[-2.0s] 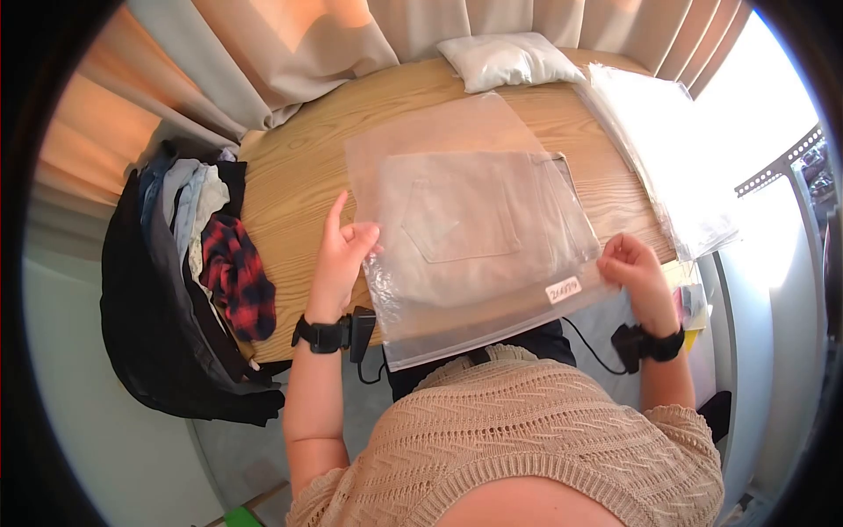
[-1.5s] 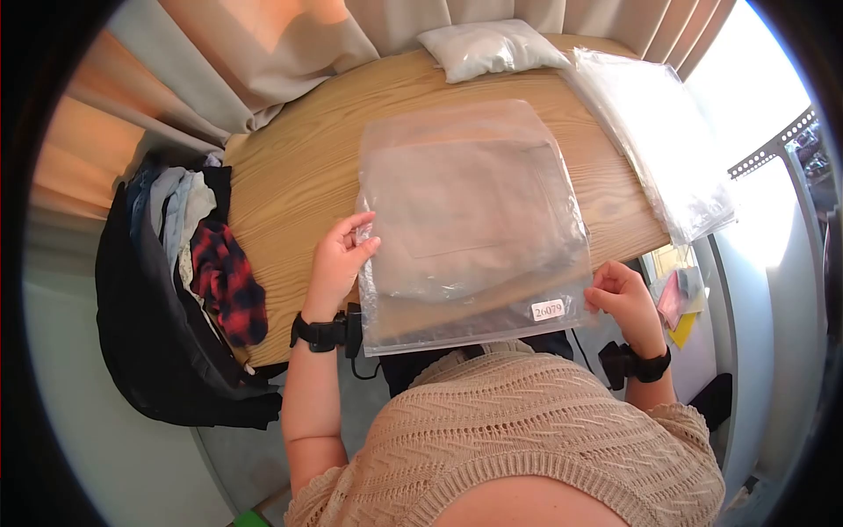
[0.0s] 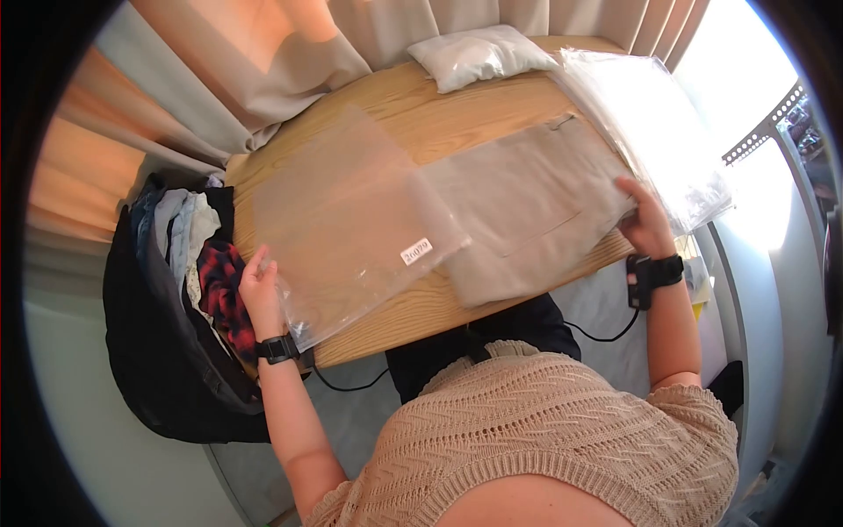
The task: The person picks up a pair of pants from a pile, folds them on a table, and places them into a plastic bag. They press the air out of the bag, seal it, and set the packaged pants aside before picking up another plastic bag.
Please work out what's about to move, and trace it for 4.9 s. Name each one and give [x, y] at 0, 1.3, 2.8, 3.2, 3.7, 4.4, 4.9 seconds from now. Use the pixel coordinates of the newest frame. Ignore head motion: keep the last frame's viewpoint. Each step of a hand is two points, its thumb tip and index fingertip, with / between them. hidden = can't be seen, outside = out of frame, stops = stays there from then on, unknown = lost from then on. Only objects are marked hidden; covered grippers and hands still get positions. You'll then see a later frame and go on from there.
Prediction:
clear plastic zip bag with white label: [349, 227] [334, 203] [308, 194] [309, 196] [308, 207] [308, 199] [299, 210]
folded beige pants: [527, 211] [577, 177] [426, 288] [430, 295] [415, 280] [386, 286] [363, 265]
left hand: [273, 262]/[264, 245] [365, 302]/[355, 270] [318, 263]/[327, 223] [328, 251]/[348, 216] [336, 298]/[360, 270] [310, 318]/[318, 284] [297, 314]/[282, 302]
right hand: [618, 182]/[613, 182] [642, 166]/[622, 157] [424, 216]/[416, 213] [408, 225]/[409, 229] [409, 197]/[409, 213] [428, 259]/[415, 246] [412, 232]/[400, 230]

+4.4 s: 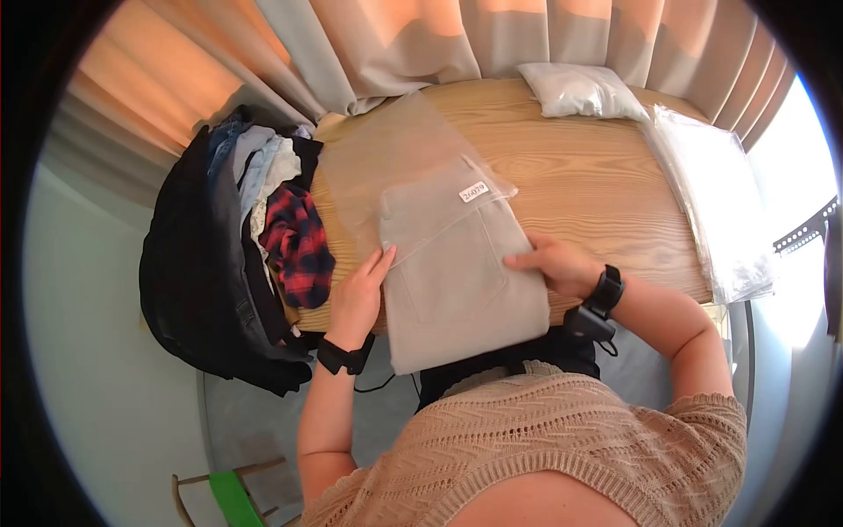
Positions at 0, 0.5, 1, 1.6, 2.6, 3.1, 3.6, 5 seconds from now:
clear plastic zip bag with white label: [408, 171] [394, 179] [388, 189] [415, 192] [412, 181] [406, 173] [407, 177] [407, 204]
folded beige pants: [461, 270] [443, 246] [412, 216] [448, 219] [442, 198] [426, 172] [422, 174] [415, 207]
left hand: [374, 280]/[394, 250] [361, 273]/[349, 258] [366, 284]/[361, 279] [396, 291]/[376, 259] [401, 285]/[383, 254] [420, 279]/[400, 238] [406, 282]/[379, 249] [435, 310]/[432, 266]
right hand: [507, 257]/[495, 243] [498, 229]/[484, 226] [465, 207]/[459, 193] [512, 238]/[527, 193] [446, 255]/[412, 228] [419, 232]/[397, 200] [466, 221]/[458, 180] [465, 209]/[459, 202]

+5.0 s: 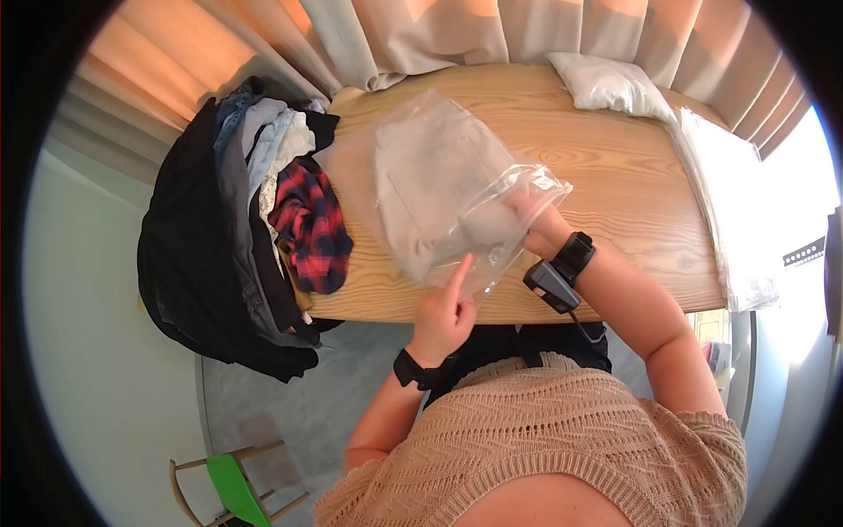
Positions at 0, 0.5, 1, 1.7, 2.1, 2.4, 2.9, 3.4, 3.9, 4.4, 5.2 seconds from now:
clear plastic zip bag with white label: [441, 187] [458, 215] [470, 219] [471, 197] [478, 200] [460, 195] [455, 180] [437, 188] [432, 202] [424, 227] [414, 229]
folded beige pants: [445, 191] [459, 207] [478, 217] [503, 204] [510, 209] [502, 212] [481, 206] [459, 202] [433, 206] [407, 226] [398, 230]
left hand: [465, 301]/[466, 256] [480, 322]/[488, 277] [415, 112]/[407, 124] [401, 106]/[397, 113] [394, 94]/[385, 97] [428, 222]/[411, 228] [463, 291]/[460, 302] [512, 309]/[503, 314] [505, 305]/[499, 313] [501, 344]/[492, 345] [331, 162]/[336, 161]
right hand: [499, 197]/[492, 189] [529, 207]/[523, 204] [536, 194]/[535, 197] [562, 186]/[554, 187] [578, 195]/[565, 200] [560, 221]/[546, 217] [531, 228]/[522, 223] [507, 208]/[494, 199] [477, 236]/[463, 240] [468, 216]/[451, 227] [446, 179]/[441, 185]

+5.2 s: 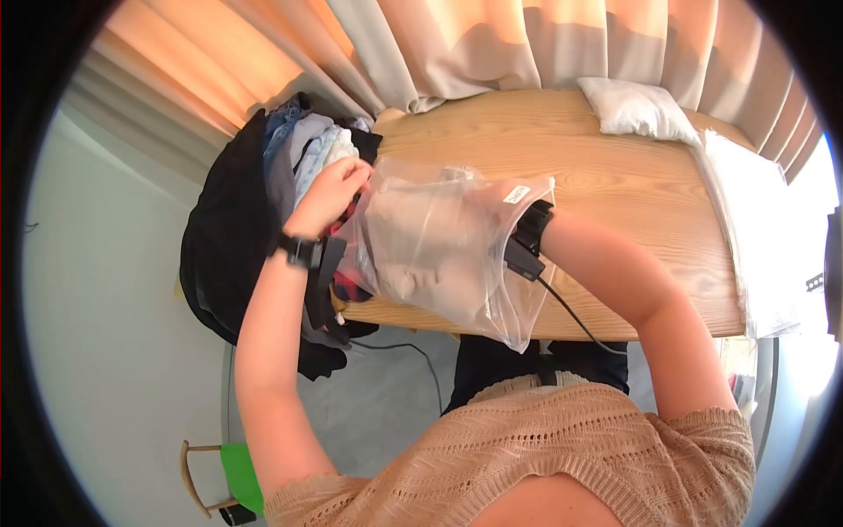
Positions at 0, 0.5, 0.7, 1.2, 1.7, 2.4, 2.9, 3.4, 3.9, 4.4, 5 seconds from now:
clear plastic zip bag with white label: [441, 244] [466, 244] [473, 238] [489, 234] [475, 228] [425, 231] [481, 215] [474, 230] [485, 211] [514, 219] [500, 208]
folded beige pants: [428, 244] [447, 238] [478, 236] [513, 241] [509, 239] [450, 235] [476, 205] [468, 229] [482, 211] [507, 214] [475, 179]
left hand: [368, 179]/[374, 178] [426, 164]/[426, 164] [425, 159]/[425, 160] [441, 141]/[439, 140] [511, 329]/[478, 326] [508, 330]/[496, 335] [502, 336]/[488, 341] [484, 348]/[476, 354] [468, 338]/[459, 345] [567, 332]/[554, 280] [573, 341]/[557, 291]
right hand: [474, 199]/[470, 205] [492, 206]/[490, 207] [523, 211]/[521, 208] [575, 234]/[573, 228] [548, 263]/[536, 266] [485, 272]/[477, 268] [507, 253]/[502, 248] [528, 230]/[523, 216] [527, 219]/[521, 204] [554, 232]/[544, 232] [512, 183]/[509, 188]

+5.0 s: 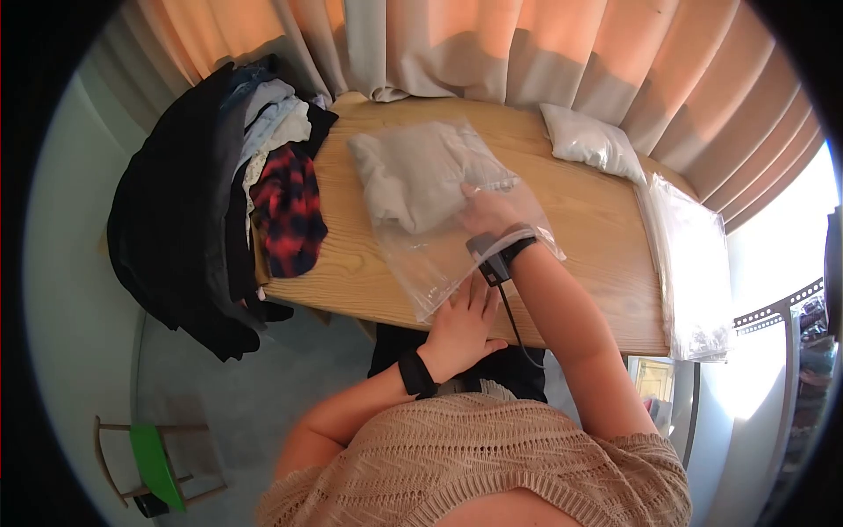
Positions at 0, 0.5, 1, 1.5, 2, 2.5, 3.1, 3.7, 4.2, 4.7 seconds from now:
clear plastic zip bag with white label: [445, 204] [459, 219] [451, 204] [455, 205] [447, 209] [445, 222] [448, 225] [447, 224] [434, 222] [444, 222]
folded beige pants: [424, 174] [437, 175] [435, 173] [436, 174] [420, 178] [418, 181] [415, 191] [403, 190] [388, 184] [399, 186]
left hand: [502, 343]/[491, 293] [479, 356]/[485, 323] [422, 295]/[425, 274] [443, 326]/[449, 309] [440, 343]/[450, 327] [352, 239]/[347, 229] [410, 274]/[407, 295] [362, 248]/[364, 262] [328, 193]/[332, 173] [312, 193]/[321, 195]
right hand: [461, 184]/[455, 189] [460, 216]/[461, 216] [407, 222]/[408, 191] [420, 186]/[423, 192] [391, 257]/[382, 208] [395, 265]/[378, 224] [427, 268]/[404, 222] [454, 267]/[431, 235] [468, 270]/[444, 239] [477, 239]/[467, 237]

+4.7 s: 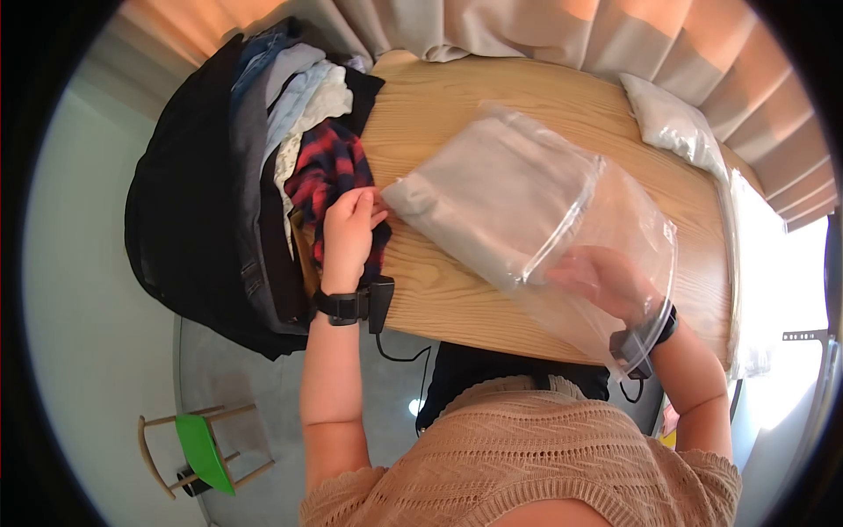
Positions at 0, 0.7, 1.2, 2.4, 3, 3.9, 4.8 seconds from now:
clear plastic zip bag with white label: [540, 231] [534, 217] [578, 239] [500, 163] [482, 144] stops
folded beige pants: [498, 198] [522, 197] [567, 215] [653, 325] [694, 277] [701, 273] [701, 273]
clear plastic bag: [757, 274] [757, 274] [757, 274] [757, 274] [757, 274] [778, 294] hidden
left hand: [368, 190]/[379, 190] [374, 197]/[377, 204] [408, 179]/[401, 185] [476, 181]/[470, 138] [441, 257]/[458, 196] [675, 341]/[712, 288] [741, 273]/[729, 270]
right hand: [579, 257]/[566, 250] [522, 254]/[507, 254] [595, 300]/[595, 291] [693, 342]/[685, 315] [709, 330]/[703, 314] [765, 350]/[769, 335] unknown

